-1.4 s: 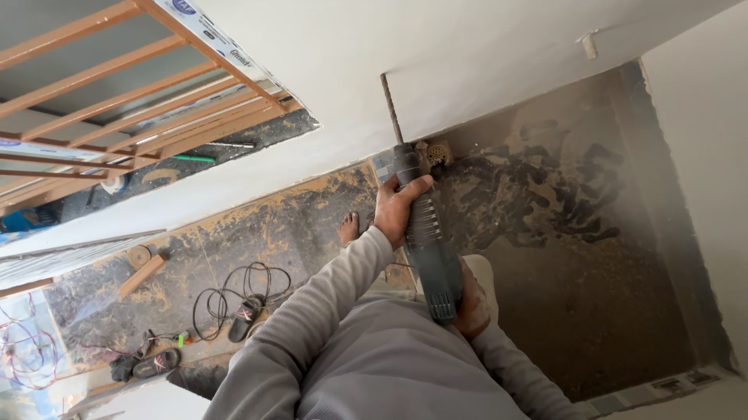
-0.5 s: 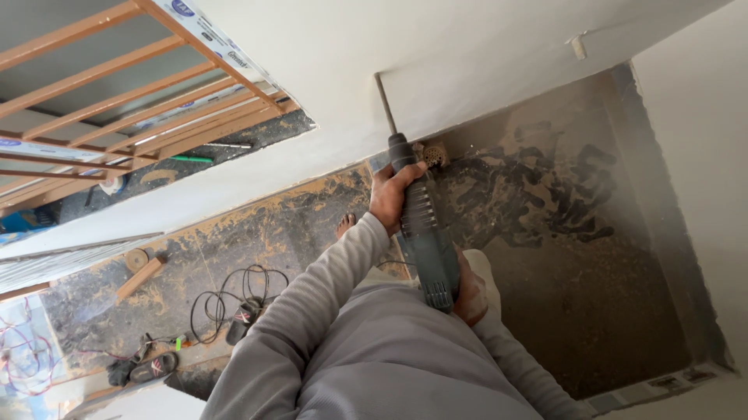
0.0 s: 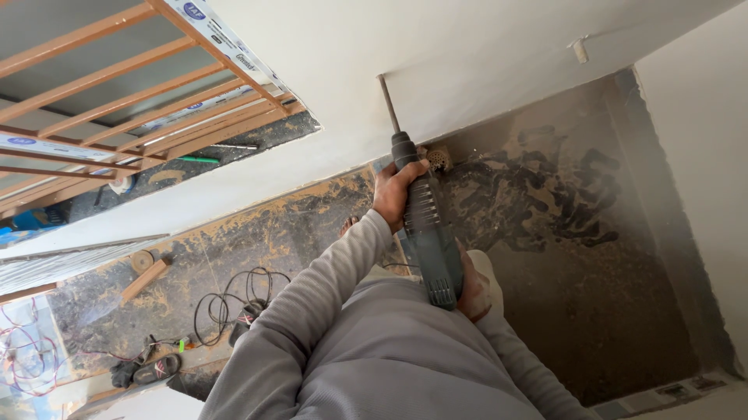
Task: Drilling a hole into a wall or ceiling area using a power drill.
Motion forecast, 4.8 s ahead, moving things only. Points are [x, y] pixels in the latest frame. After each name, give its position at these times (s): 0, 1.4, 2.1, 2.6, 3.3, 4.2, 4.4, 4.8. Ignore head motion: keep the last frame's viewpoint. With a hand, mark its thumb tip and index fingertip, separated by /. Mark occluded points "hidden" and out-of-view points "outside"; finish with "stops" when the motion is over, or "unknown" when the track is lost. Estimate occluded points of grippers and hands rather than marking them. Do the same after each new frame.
dark teal rotary hammer drill: [423, 216] [427, 211] [427, 211] [426, 210] [426, 206] [424, 196] stops
left hand: [423, 163]/[420, 166] [428, 181]/[409, 171] [429, 179]/[408, 169] [428, 176]/[409, 167] [425, 173]/[405, 163] [425, 165]/[410, 157] [423, 165]/[409, 156] [422, 155]/[406, 147]
right hand: [442, 280]/[460, 238] [438, 291]/[466, 233] [440, 291]/[467, 232] [440, 286]/[466, 231] [457, 254]/[466, 227] [432, 273]/[461, 219] [428, 274]/[459, 217] [428, 268]/[460, 212]

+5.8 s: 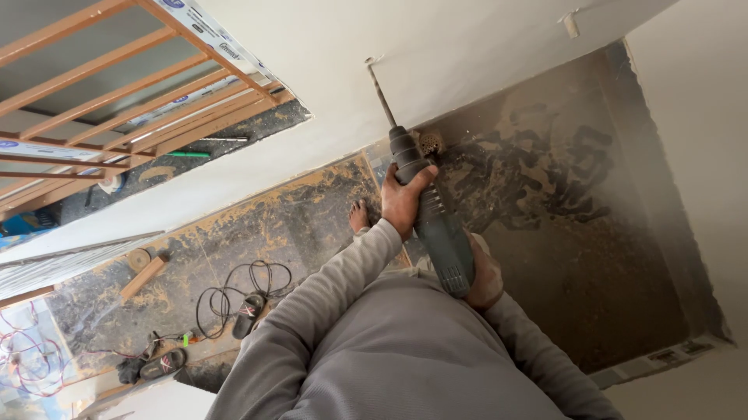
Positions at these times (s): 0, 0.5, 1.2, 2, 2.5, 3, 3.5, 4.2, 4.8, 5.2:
dark teal rotary hammer drill: [429, 208] [430, 206] [431, 205] [434, 192] [431, 198] [421, 198] [421, 184] [407, 186] [380, 195] [387, 195]
left hand: [432, 170]/[413, 164] [433, 168]/[414, 162] [435, 167]/[416, 161] [437, 150]/[415, 147] [429, 150]/[412, 148] [416, 155]/[414, 147] [425, 155]/[415, 142] [414, 162]/[403, 146] [384, 169]/[383, 156] [392, 168]/[386, 151]
right hand: [446, 270]/[466, 227] [446, 267]/[466, 226] [450, 267]/[469, 227] [450, 258]/[472, 212] [453, 271]/[475, 220] [444, 273]/[469, 217] [437, 246]/[459, 197] [414, 240]/[437, 197] [382, 262]/[407, 219] [387, 257]/[410, 213]

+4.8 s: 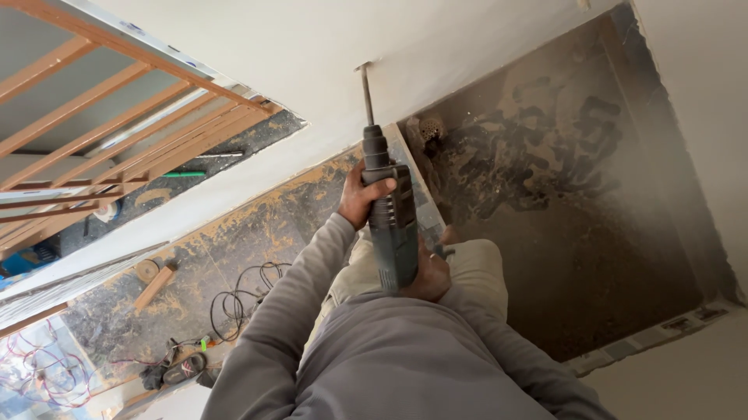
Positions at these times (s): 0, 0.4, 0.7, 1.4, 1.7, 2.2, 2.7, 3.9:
dark teal rotary hammer drill: [389, 208] [396, 205] [419, 189] [414, 187] [399, 201] [412, 209] [434, 200] [497, 207]
left hand: [392, 184]/[389, 166] [400, 181]/[392, 160] [426, 169]/[413, 147] [420, 164]/[406, 145] [408, 174]/[394, 158] [408, 168]/[403, 158] [431, 159]/[415, 149] [512, 308]/[525, 178]
right hand: [396, 274]/[420, 230] [401, 267]/[421, 221] [429, 233]/[430, 207] [448, 201]/[430, 199] [411, 270]/[430, 220] [427, 289]/[451, 225] [450, 276]/[468, 216] [558, 307]/[593, 228]

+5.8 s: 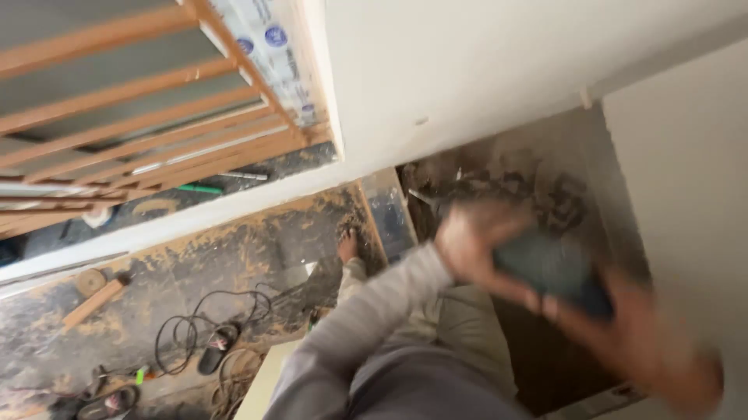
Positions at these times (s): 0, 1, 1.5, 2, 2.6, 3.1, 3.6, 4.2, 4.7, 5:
dark teal rotary hammer drill: [520, 251] [557, 241] [550, 237] [538, 244] [507, 258] [491, 256] [476, 254] [465, 253] [468, 262] [494, 265]
left hand: [534, 288]/[542, 207] [577, 331]/[615, 225] [572, 328]/[601, 216] [551, 339]/[590, 244] [519, 344]/[559, 262] [502, 335]/[538, 264] [480, 329]/[522, 268] [481, 316]/[505, 272] [482, 330]/[511, 274] [504, 350]/[539, 269]
right hand: [579, 289]/[591, 248] [584, 336]/[630, 257] [575, 325]/[611, 244] [558, 334]/[595, 262] [524, 340]/[561, 278] [503, 336]/[534, 277] [480, 329]/[516, 277] [469, 332]/[505, 276] [471, 344]/[508, 280] [495, 362]/[541, 280]

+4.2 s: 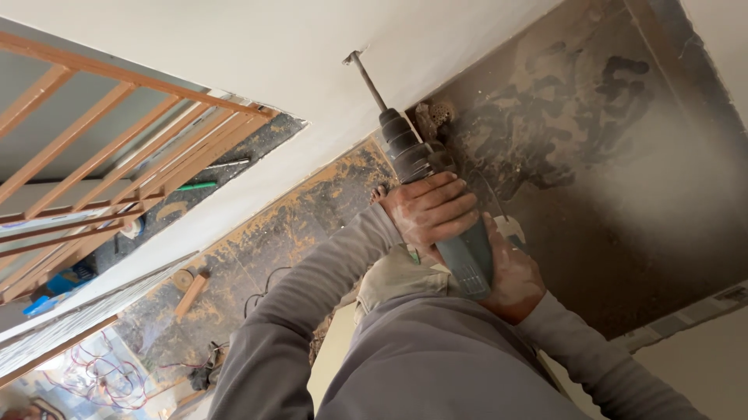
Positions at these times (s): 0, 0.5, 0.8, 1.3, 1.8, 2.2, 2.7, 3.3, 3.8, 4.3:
dark teal rotary hammer drill: [437, 198] [439, 208] [443, 205] [450, 181] [436, 173] [439, 163] [439, 171] [444, 190] [441, 197] [439, 197]
left hand: [460, 261]/[475, 209] [460, 275]/[477, 210] [465, 293]/[481, 199] [478, 269]/[475, 135] [471, 257]/[458, 118] [470, 248]/[455, 109] [474, 259]/[466, 129] [469, 277]/[477, 175] [465, 276]/[481, 190] [468, 277]/[477, 190]
right hand: [463, 279]/[491, 212] [465, 290]/[492, 216] [468, 306]/[505, 210] [481, 271]/[508, 174] [480, 256]/[504, 154] [479, 243]/[508, 143] [477, 256]/[499, 161] [481, 286]/[507, 192] [470, 284]/[500, 207] [472, 293]/[501, 207]

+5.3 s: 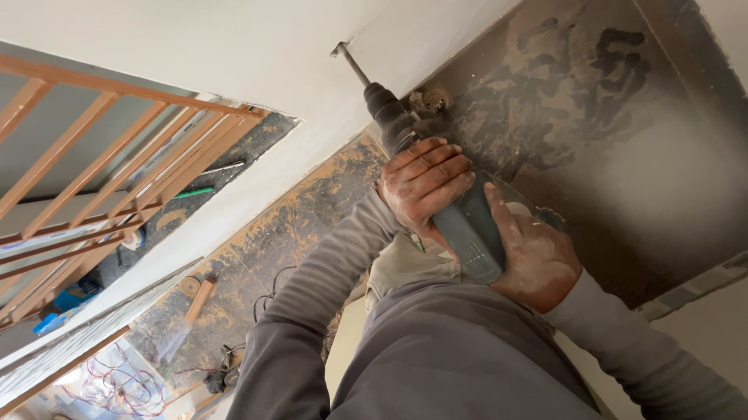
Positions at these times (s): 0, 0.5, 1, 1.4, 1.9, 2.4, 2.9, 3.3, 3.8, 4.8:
dark teal rotary hammer drill: [435, 183] [436, 181] [431, 178] [426, 174] [428, 170] [428, 167] [417, 178] [403, 182] [401, 187] [410, 177]
left hand: [475, 257]/[471, 171] [473, 249]/[473, 171] [464, 249]/[467, 175] [456, 245]/[464, 172] [460, 241]/[466, 166] [460, 239]/[465, 163] [442, 246]/[453, 177] [422, 254]/[436, 189] [424, 273]/[439, 186] [427, 254]/[443, 182]
right hand: [467, 285]/[494, 180] [475, 258]/[495, 184] [467, 254]/[488, 183] [462, 242]/[481, 179] [459, 242]/[484, 173] [456, 246]/[482, 168] [445, 249]/[470, 182] [434, 257]/[455, 198] [433, 275]/[456, 197] [441, 238]/[458, 206]

